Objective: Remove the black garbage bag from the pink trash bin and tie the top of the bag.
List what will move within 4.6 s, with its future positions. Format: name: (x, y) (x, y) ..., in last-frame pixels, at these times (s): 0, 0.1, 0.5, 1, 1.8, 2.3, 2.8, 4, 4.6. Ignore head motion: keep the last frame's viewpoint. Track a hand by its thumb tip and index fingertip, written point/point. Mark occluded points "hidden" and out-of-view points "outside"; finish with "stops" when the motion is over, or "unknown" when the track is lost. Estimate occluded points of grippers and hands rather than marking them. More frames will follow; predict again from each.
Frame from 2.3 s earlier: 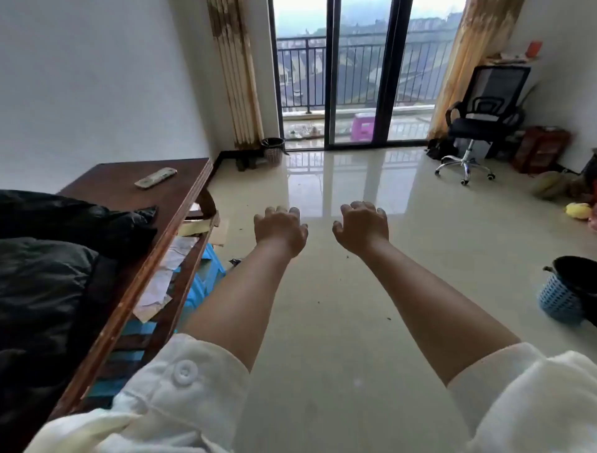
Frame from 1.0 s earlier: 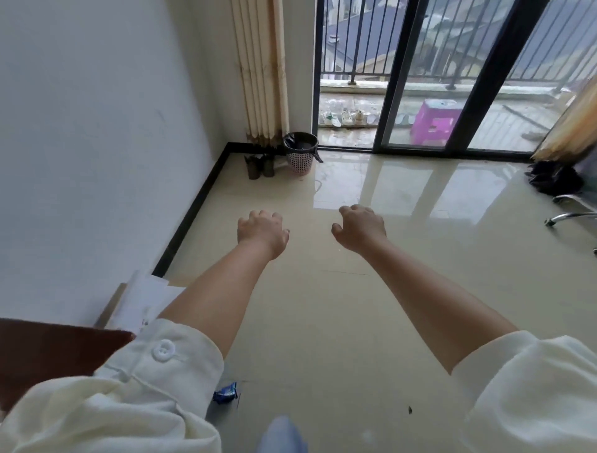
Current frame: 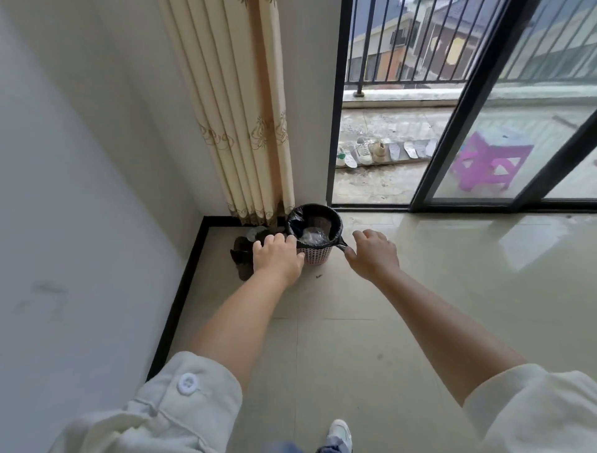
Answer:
left hand: (301, 251)/(288, 242) (292, 225)/(281, 219) (289, 200)/(285, 197) (305, 242)/(301, 241) (306, 242)/(302, 237) (305, 239)/(302, 235) (289, 235)/(287, 232) (280, 221)/(287, 215) (301, 175)/(301, 181)
right hand: (348, 246)/(355, 239) (335, 222)/(342, 218) (320, 205)/(325, 206) (315, 248)/(317, 242) (318, 233)/(319, 234) (319, 244)/(322, 247) (318, 246)/(323, 241) (342, 228)/(341, 228) (329, 175)/(327, 176)

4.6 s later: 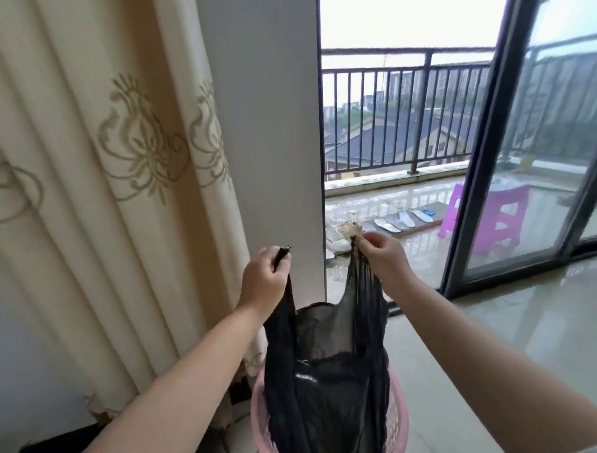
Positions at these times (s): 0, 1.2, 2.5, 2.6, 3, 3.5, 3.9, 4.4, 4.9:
black garbage bag: (326, 374) outside outside outside outside outside outside outside outside
left hand: (284, 254)/(288, 266) (562, 425)/(567, 415) (458, 440)/(479, 451) (461, 435)/(483, 452) outside (480, 448)/outside outside outside (437, 410)/outside
right hand: (356, 237)/(348, 241) outside outside (590, 450)/outside outside outside outside outside (564, 416)/(574, 447)

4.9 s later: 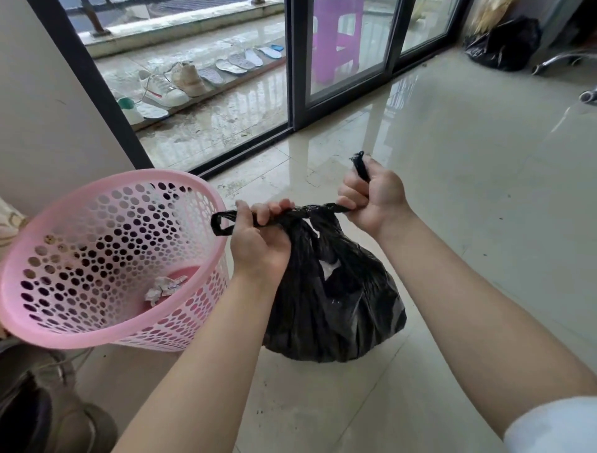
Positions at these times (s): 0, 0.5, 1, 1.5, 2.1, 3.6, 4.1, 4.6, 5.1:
black garbage bag: (331, 297) (344, 311) (351, 309) (351, 314) (336, 333) (329, 303) (340, 317) (357, 343) (358, 336)
left hand: (244, 195)/(266, 225) (281, 265)/(269, 292) (312, 287)/(306, 274) (306, 274)/(311, 279) (334, 258)/(337, 274) (322, 284)/(311, 287) (329, 316)/(312, 301) (302, 285)/(306, 278) (311, 281)/(322, 273)
right hand: (360, 155)/(362, 171) (394, 242)/(407, 263) (395, 276)/(401, 285) (395, 285)/(402, 289) (382, 286)/(378, 290) (344, 308)/(354, 328) (362, 291)/(331, 268) (344, 301)/(342, 312) (349, 291)/(341, 301)

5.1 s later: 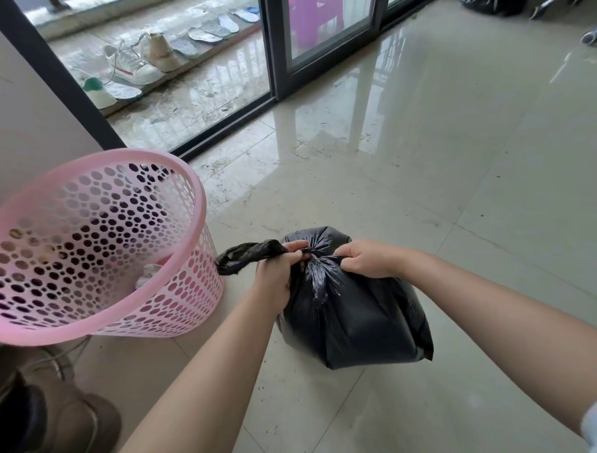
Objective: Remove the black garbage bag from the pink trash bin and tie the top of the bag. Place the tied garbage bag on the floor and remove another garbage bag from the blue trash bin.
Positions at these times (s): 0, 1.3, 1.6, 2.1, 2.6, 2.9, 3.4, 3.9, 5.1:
black garbage bag: (353, 306) (337, 328) (329, 321) (330, 322) (334, 320) (336, 317) outside hidden outside
left hand: (301, 255)/(311, 245) (307, 259)/(307, 263) (241, 206)/(261, 233) (290, 241)/(286, 272) (305, 186)/(299, 196) (355, 152)/(354, 142) unknown
right hand: (341, 262)/(333, 273) (330, 267)/(327, 270) (327, 249)/(327, 247) (359, 277)/(356, 276) (365, 256)/(359, 252) (430, 171)/(412, 166) unknown

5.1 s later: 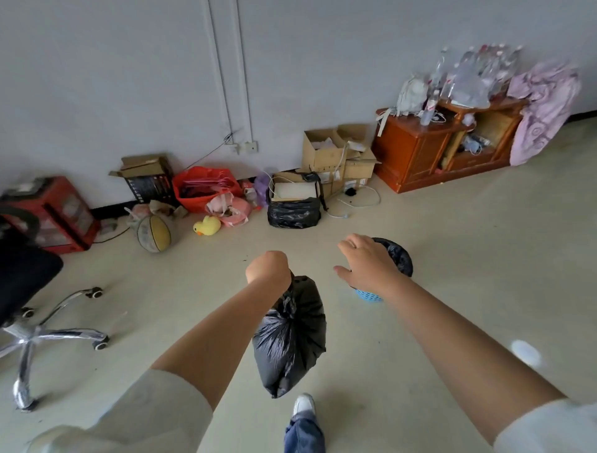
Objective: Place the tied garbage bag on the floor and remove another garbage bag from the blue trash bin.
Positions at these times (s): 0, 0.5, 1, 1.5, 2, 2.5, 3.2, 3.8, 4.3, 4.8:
black garbage bag: (291, 334) (321, 274) (319, 276) (314, 286) stops
black garbage bag: (396, 257) (396, 257) (396, 257) (396, 257) (396, 257) (396, 257) (383, 264) (385, 263) (387, 261) (389, 260)
left hand: (279, 270)/(278, 274) (316, 214)/(318, 219) (324, 242)/(324, 246) (348, 245)/(340, 239) (395, 254)/(383, 252) (394, 285)/(388, 282) (376, 273)/(374, 274) (372, 275)/(371, 275) (386, 276)/(380, 274) (368, 265)/(366, 267)
right hand: (334, 265)/(342, 248) (349, 202)/(348, 196) (350, 229)/(348, 227) (374, 236)/(371, 234) (414, 243)/(407, 241) (404, 283)/(397, 281) (392, 271)/(395, 271) (398, 267)/(399, 268) (398, 271)/(395, 265) (408, 258)/(412, 262)

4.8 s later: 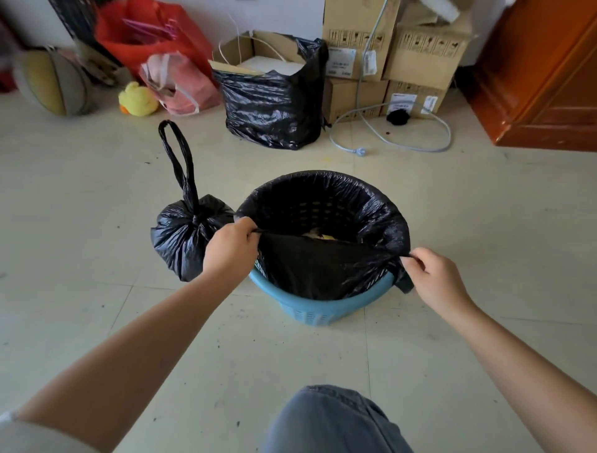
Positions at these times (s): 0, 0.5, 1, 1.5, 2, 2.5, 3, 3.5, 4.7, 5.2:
black garbage bag: (323, 235) (328, 240) (325, 240) (317, 204) (176, 89) (45, 316) (74, 335) (103, 312) (102, 332) (103, 345)
left hand: (252, 227)/(254, 230) (221, 232)/(221, 227) (231, 214)/(227, 215) (213, 46)/(222, 43) unknown
right hand: (404, 256)/(407, 273) (417, 236)/(434, 235) (414, 217)/(413, 221) outside/(349, 35) unknown

